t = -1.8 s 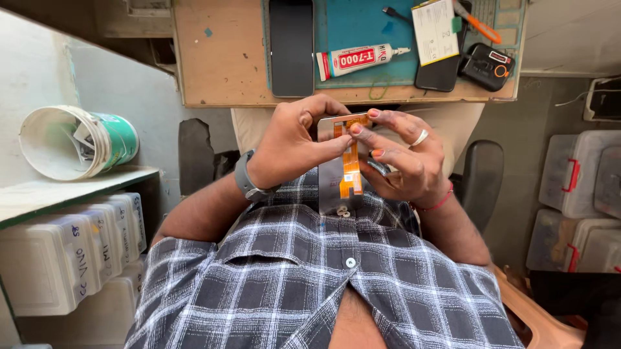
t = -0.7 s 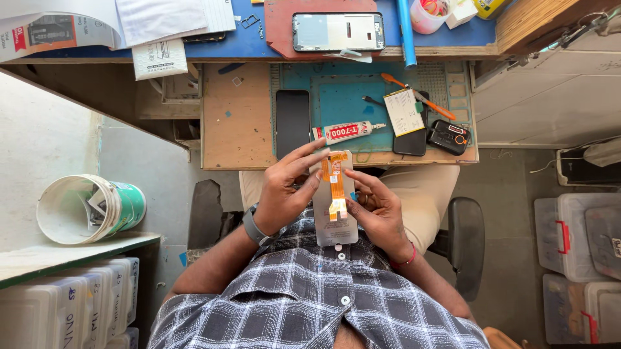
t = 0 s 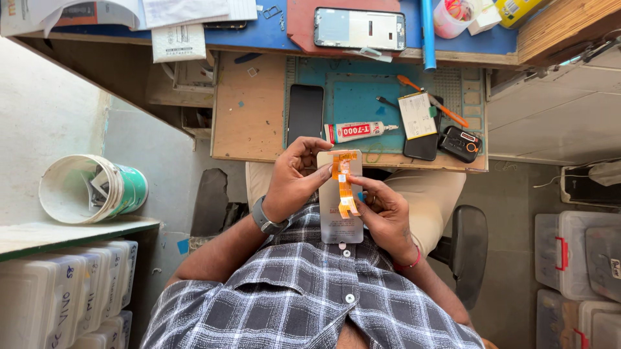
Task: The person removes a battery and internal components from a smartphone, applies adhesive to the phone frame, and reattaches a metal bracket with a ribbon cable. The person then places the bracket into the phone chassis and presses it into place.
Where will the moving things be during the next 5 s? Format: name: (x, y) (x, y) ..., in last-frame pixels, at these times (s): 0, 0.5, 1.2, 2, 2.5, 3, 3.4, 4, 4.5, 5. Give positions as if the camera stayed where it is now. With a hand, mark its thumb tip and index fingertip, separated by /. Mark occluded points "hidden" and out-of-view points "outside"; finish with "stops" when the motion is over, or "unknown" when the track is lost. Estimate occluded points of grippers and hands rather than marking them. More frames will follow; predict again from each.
phone display panel with orange ribbon cable: (341, 197) (341, 199) (341, 207) (343, 182) (392, 153) (471, 169) (512, 160) (480, 180) (425, 191) (420, 178)
open smartphone chassis: (360, 29) (360, 29) (360, 29) (360, 29) (360, 29) (360, 29) (354, 62) (342, 144) (336, 157) (333, 163)
left hand: (332, 167)/(330, 145) (326, 172)/(336, 161) (318, 190)/(341, 180) (330, 174)/(331, 146) (358, 149)/(352, 120) (370, 160)/(368, 128) (316, 99)/(319, 24) (300, 166)/(311, 89) (312, 182)/(318, 86) (316, 184)/(323, 93)
right hand: (354, 202)/(352, 177) (353, 209)/(353, 189) (355, 214)/(356, 191) (382, 181)/(380, 167) (383, 183)/(450, 133) (467, 196)/(510, 142) (531, 184)/(512, 134) (436, 216)/(505, 149) (389, 230)/(432, 157) (381, 218)/(437, 147)

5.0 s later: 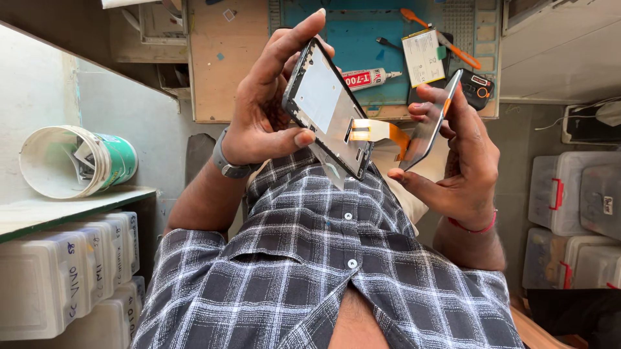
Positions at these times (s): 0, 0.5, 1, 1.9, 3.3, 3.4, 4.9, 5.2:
phone display panel with orange ribbon cable: (430, 124) (392, 121) (411, 118) (411, 111) (350, 128) (347, 130) (330, 140) (334, 131)
open smartphone chassis: (328, 109) (342, 119) (341, 118) (357, 117) (334, 122) (331, 123) (318, 132) (331, 127)
left hand: (309, 137)/(312, 21) (337, 151)/(335, 39) (333, 148)/(325, 62) (356, 145)/(343, 68) (339, 156)/(323, 61) (337, 160)/(317, 60) (317, 168)/(311, 84) (310, 165)/(307, 83)
right hand: (384, 172)/(453, 84) (373, 189)/(424, 77) (384, 183)/(451, 62) (381, 172)/(456, 52) (351, 187)/(385, 77) (348, 187)/(382, 78) (326, 191)/(331, 113) (331, 167)/(334, 103)

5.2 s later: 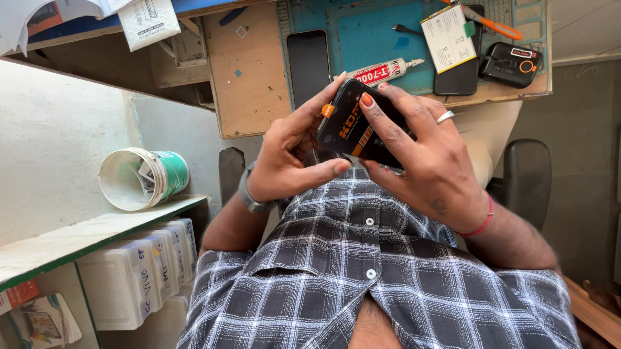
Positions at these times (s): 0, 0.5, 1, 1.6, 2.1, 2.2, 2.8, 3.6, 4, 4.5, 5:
phone display panel with orange ribbon cable: (367, 126) (356, 124) (345, 129) (355, 116) (382, 94) (392, 81) (416, 87) (403, 107) (369, 67) (363, 55) (364, 56)
open smartphone chassis: (361, 124) (356, 126) (345, 130) (355, 118) (382, 94) (392, 81) (415, 82) (404, 101) (369, 63) (363, 55) (364, 56)
left hand: (344, 164)/(335, 81) (311, 122)/(303, 81) (298, 125)/(283, 77) (321, 102)/(277, 47) (361, 101)/(314, 38) (377, 115)/(357, 51) (403, 155)/(392, 54) (378, 145)/(403, 97) (387, 136)/(350, 43) (381, 103)/(313, 25) (381, 97)/(318, 18)
right hand: (368, 163)/(364, 98) (414, 155)/(411, 124) (400, 163)/(398, 140) (410, 159)/(401, 125) (420, 150)/(425, 111) (424, 146)/(440, 103) (433, 143)/(468, 105) (397, 146)/(431, 72) (394, 135)/(419, 76) (377, 154)/(399, 105) (367, 178)/(366, 145)

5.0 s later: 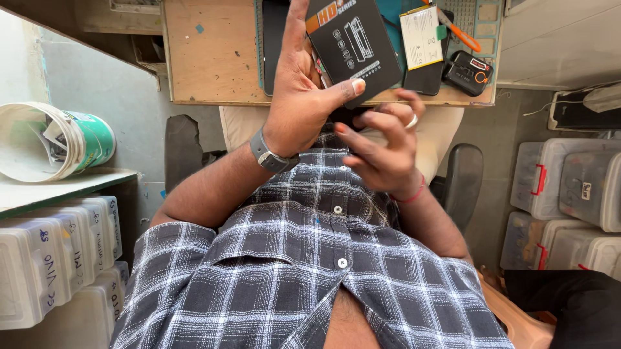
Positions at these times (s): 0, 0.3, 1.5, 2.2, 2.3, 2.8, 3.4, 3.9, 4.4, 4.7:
phone display panel with orange ribbon cable: (349, 39) (302, 22) outside outside outside outside outside outside hidden hidden
open smartphone chassis: (349, 39) (301, 24) outside (373, 5) (374, 0) outside outside outside stops
left hand: (361, 84)/outside (334, 81)/outside (392, 35)/outside outside outside outside (292, 11)/outside (323, 22)/outside outside outside
right hand: (339, 164)/(339, 131) (396, 44)/(414, 5) (412, 44)/(404, 11) (410, 45)/(409, 11) (417, 49)/(413, 13) outside outside outside outside outside

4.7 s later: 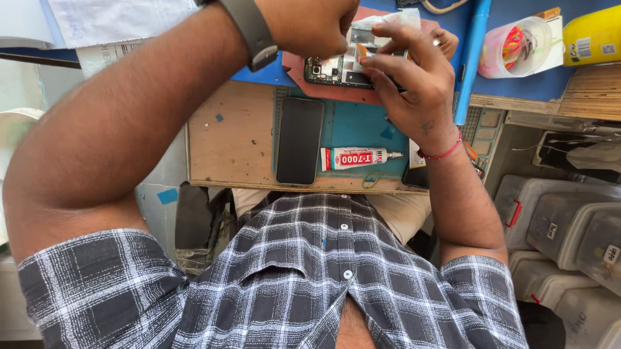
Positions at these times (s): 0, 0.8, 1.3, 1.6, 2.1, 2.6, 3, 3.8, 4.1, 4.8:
left hand: (335, 43)/(336, 28) (332, 48)/(335, 31) (353, 61)/(346, 36) (350, 59)/(340, 38) (355, 60)/(346, 40) (351, 62)/(348, 36) (362, 67)/(372, 46) (318, 92)/(325, 77) (316, 87)/(320, 72) (326, 90)/(326, 80)
right hand: (369, 74)/(369, 65) (368, 68)/(366, 66) (367, 66)/(360, 64) (368, 65)/(362, 64) (367, 61)/(361, 62) (365, 62)/(359, 62) (367, 69)/(359, 70) (368, 73)/(355, 61) stops

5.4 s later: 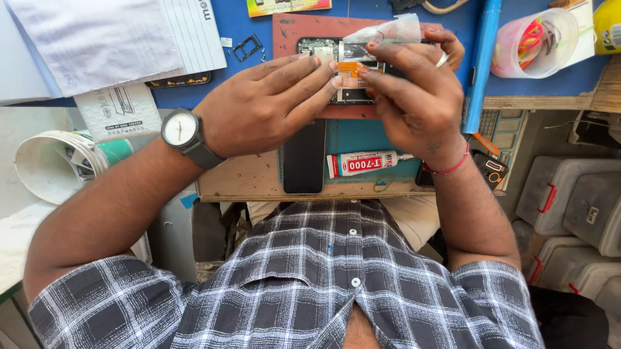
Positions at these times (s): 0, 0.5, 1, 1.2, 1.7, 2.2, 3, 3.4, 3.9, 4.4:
left hand: (310, 108)/(332, 78) (311, 106)/(329, 82) (311, 105)/(326, 83) (312, 103)/(328, 82) (309, 104)/(330, 79) (312, 106)/(322, 88) (314, 105)/(322, 88) (312, 109)/(326, 87) (315, 121)/(333, 85) (321, 129)/(331, 83)
right hand: (373, 87)/(366, 72) (388, 105)/(380, 89) (375, 101)/(360, 86) (367, 102)/(352, 82) (367, 98)/(352, 84) (363, 117)/(360, 89) (375, 84)/(360, 71) (365, 86)/(355, 70) (366, 106)/(352, 85) (359, 140)/(364, 98)

